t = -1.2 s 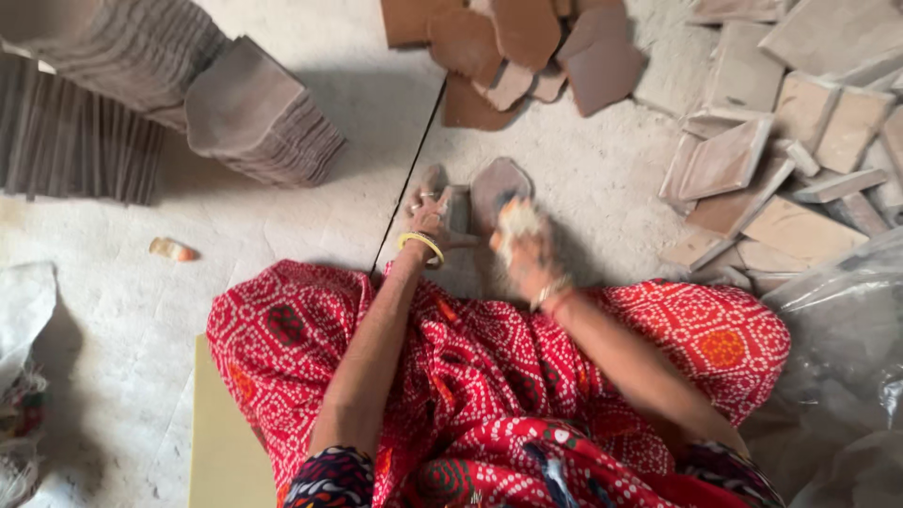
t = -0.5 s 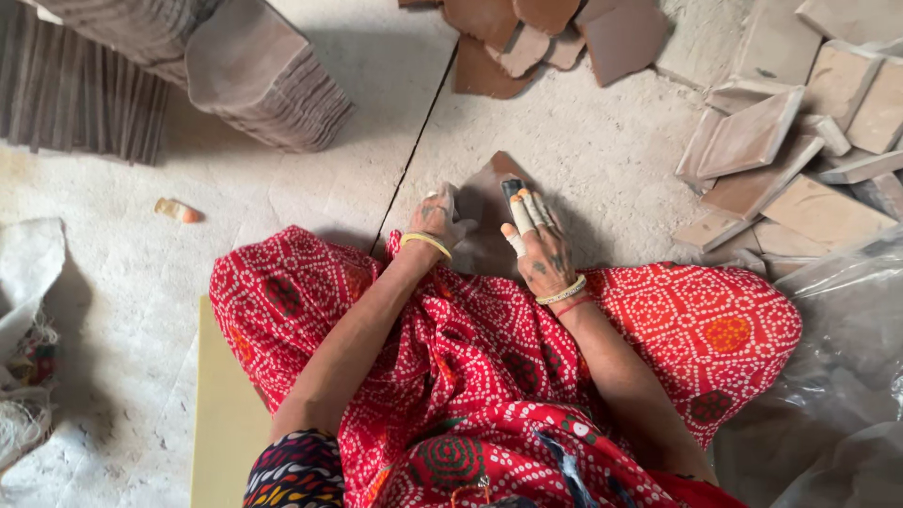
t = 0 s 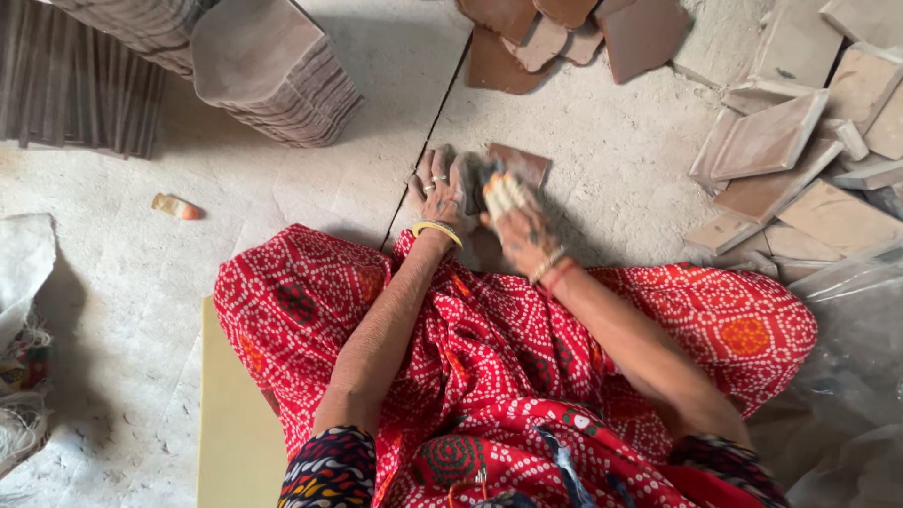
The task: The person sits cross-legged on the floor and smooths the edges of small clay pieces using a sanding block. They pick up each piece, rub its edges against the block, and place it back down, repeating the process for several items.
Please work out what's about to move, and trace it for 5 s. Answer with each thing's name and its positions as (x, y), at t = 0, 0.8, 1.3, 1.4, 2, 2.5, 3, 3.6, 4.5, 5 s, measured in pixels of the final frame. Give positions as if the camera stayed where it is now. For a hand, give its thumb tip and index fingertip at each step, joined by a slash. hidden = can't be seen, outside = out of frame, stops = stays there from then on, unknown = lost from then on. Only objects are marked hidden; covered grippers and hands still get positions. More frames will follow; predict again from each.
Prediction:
small dark sanding block: (492, 172) (503, 143) (506, 177) (525, 160) (530, 175) (533, 139) (494, 160) (497, 146) (519, 132) (511, 197)
left hand: (480, 222)/(461, 148) (489, 224)/(458, 148) (492, 224)/(485, 128) (498, 228)/(484, 131) (503, 230)/(478, 141) (504, 232)/(475, 146) (490, 211)/(443, 130) (487, 214)/(448, 131) (489, 215)/(450, 132) (480, 225)/(482, 148)
right hand: (492, 205)/(502, 185) (505, 194)/(500, 174) (503, 202)/(510, 174) (522, 195)/(513, 177) (513, 197)/(526, 169) (538, 196)/(537, 178) (496, 194)/(487, 174) (507, 204)/(496, 189) (505, 180)/(513, 171) (525, 216)/(515, 204)

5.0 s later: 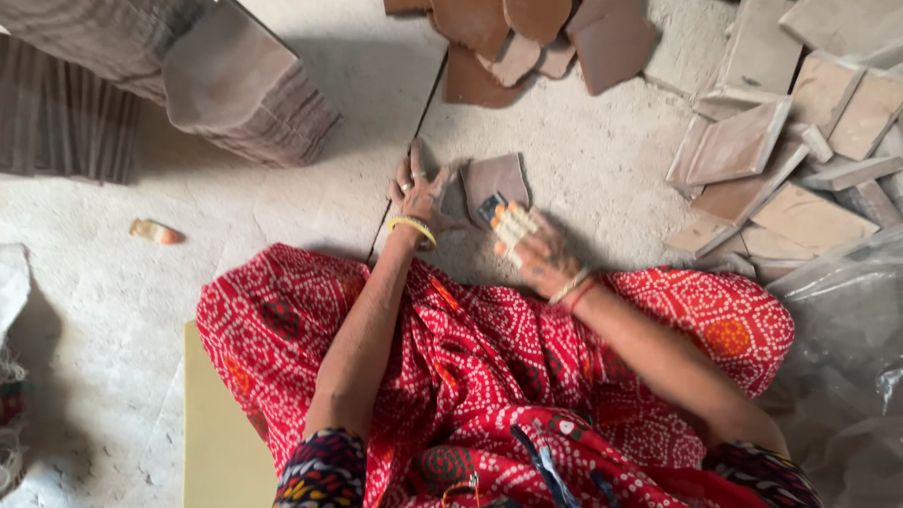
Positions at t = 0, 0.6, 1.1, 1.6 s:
small dark sanding block: (494, 209) (492, 212) (475, 193) (476, 195)

